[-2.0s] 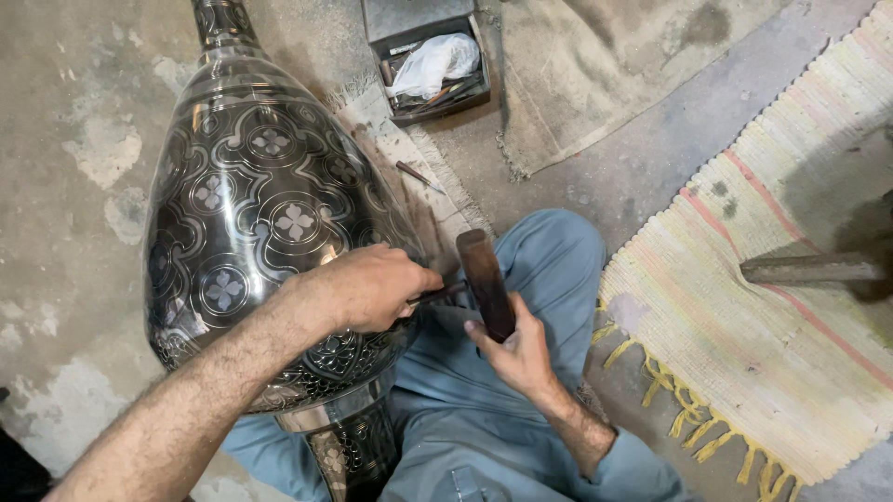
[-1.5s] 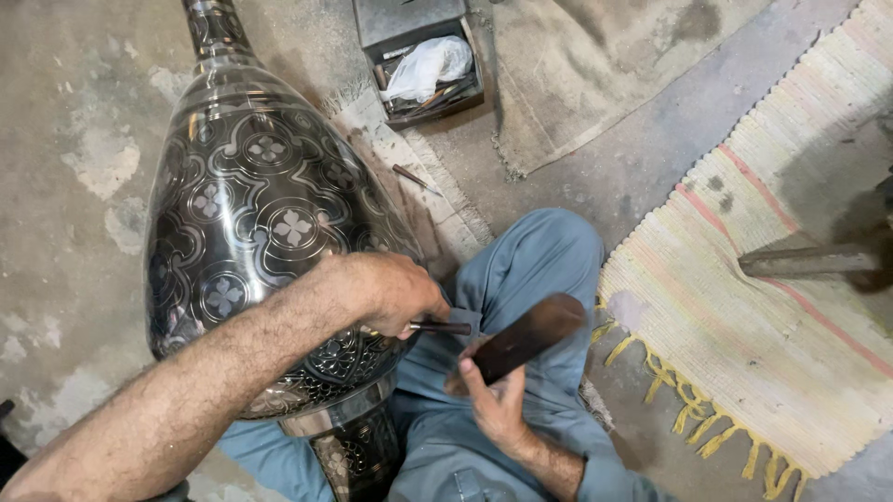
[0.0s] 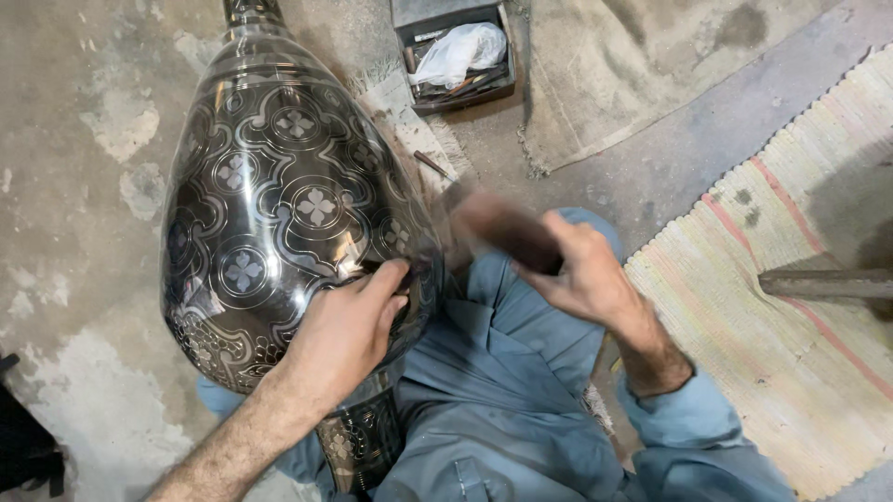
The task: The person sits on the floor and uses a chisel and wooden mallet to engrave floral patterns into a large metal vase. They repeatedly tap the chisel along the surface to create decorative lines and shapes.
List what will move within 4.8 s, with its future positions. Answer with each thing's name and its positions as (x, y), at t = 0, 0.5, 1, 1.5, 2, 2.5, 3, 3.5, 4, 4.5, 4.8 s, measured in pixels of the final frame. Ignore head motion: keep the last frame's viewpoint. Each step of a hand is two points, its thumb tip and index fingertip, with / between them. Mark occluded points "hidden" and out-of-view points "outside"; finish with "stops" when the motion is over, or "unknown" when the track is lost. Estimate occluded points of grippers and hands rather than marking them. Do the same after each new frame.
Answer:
wooden mallet stick: (527, 243) (494, 245) (508, 186) (474, 207) (518, 182) (488, 232) (505, 245) (496, 220) (479, 278) (490, 230) (480, 282)
dark metal engraving chisel: (400, 279) (384, 298) (385, 278) (390, 277) (401, 270) (407, 267) (413, 265) (380, 284) (371, 303) (361, 321) (361, 318)
left hand: (400, 302)/(401, 272) (392, 318)/(379, 291) (392, 301)/(379, 269) (392, 302)/(383, 267) (399, 301)/(399, 264) (401, 298)/(399, 265) (403, 296)/(409, 256) (388, 305)/(378, 273) (379, 325)/(374, 307) (381, 321)/(359, 310) (374, 349)/(368, 309)
right hand: (512, 262)/(530, 237) (543, 265)/(523, 223) (489, 242)/(502, 209) (492, 237)/(488, 200) (492, 234)/(506, 204) (509, 249)/(506, 210) (503, 275)/(511, 247) (493, 255)/(499, 220) (534, 273)/(503, 233) (523, 237)/(502, 207) (514, 260)/(489, 224)

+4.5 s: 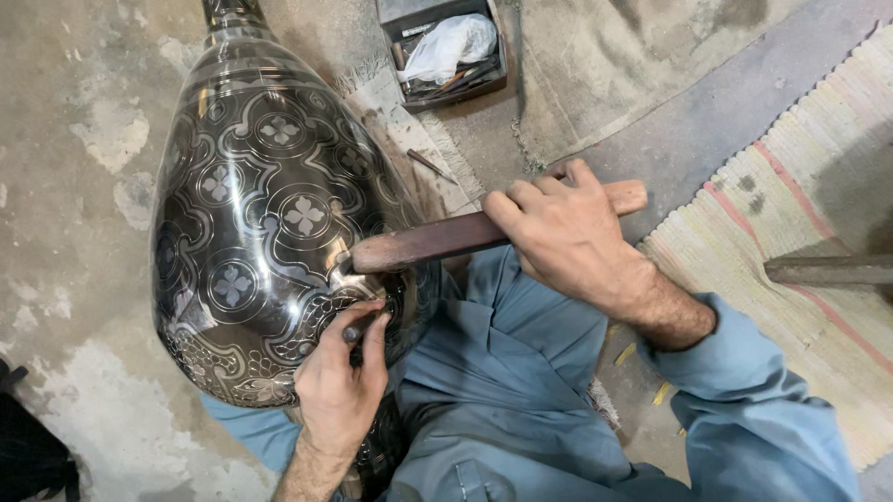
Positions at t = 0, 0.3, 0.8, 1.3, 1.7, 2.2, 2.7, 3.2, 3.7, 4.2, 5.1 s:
large engraved black metal vase: (287, 231) (287, 231) (287, 231) (287, 231) (287, 231) (287, 231) (287, 231) (287, 231) (287, 231) (287, 231) (296, 249)
wooden mallet stick: (486, 230) (477, 285) (476, 269) (481, 232) (455, 279) (526, 225) (526, 242) (511, 252) (488, 254) (494, 258) (477, 391)
dark metal engraving chisel: (359, 328) (358, 325) (358, 320) (358, 315) (285, 340) (175, 379) (164, 403) (191, 405) (213, 389) (225, 357) (227, 295)
left hand: (379, 326)/(356, 316) (374, 354)/(365, 314) (364, 350)/(357, 311) (376, 317)/(359, 299) (369, 345)/(367, 328) (226, 355)/(172, 354) (217, 388)/(172, 380) (213, 374)/(186, 376) (225, 357)/(204, 360) (223, 339)/(226, 326) (206, 274)/(230, 257)
right hand: (520, 236)/(497, 206) (510, 261)/(482, 226) (519, 249)/(488, 218) (521, 244)/(499, 208) (490, 264)/(467, 226) (507, 270)/(520, 224) (489, 245)/(505, 225) (482, 249)/(508, 217) (467, 250)/(495, 225) (475, 248)/(496, 224) (362, 206)/(374, 187)

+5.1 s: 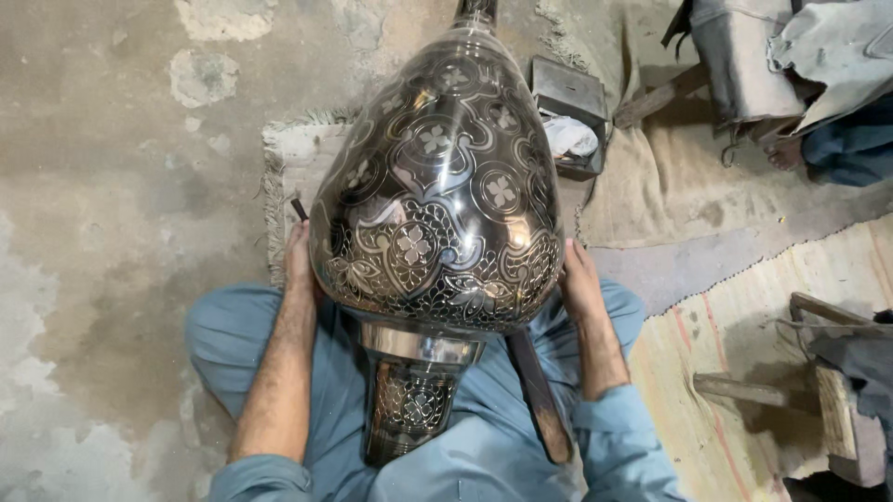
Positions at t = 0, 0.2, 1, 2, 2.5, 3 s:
dark metal engraving chisel: (301, 213) hidden hidden hidden (328, 169) (309, 160)
left hand: (304, 181)/(325, 181) (324, 152)/(352, 152) (361, 151)/(375, 150) (362, 134)/(380, 145) (348, 140)/(363, 149) (322, 127)/(338, 137)
right hand: (553, 194)/(531, 189) (550, 124)/(497, 133) (545, 91)/(494, 98) (542, 125)/(497, 132) (543, 138)/(501, 140) (552, 153)/(513, 156)

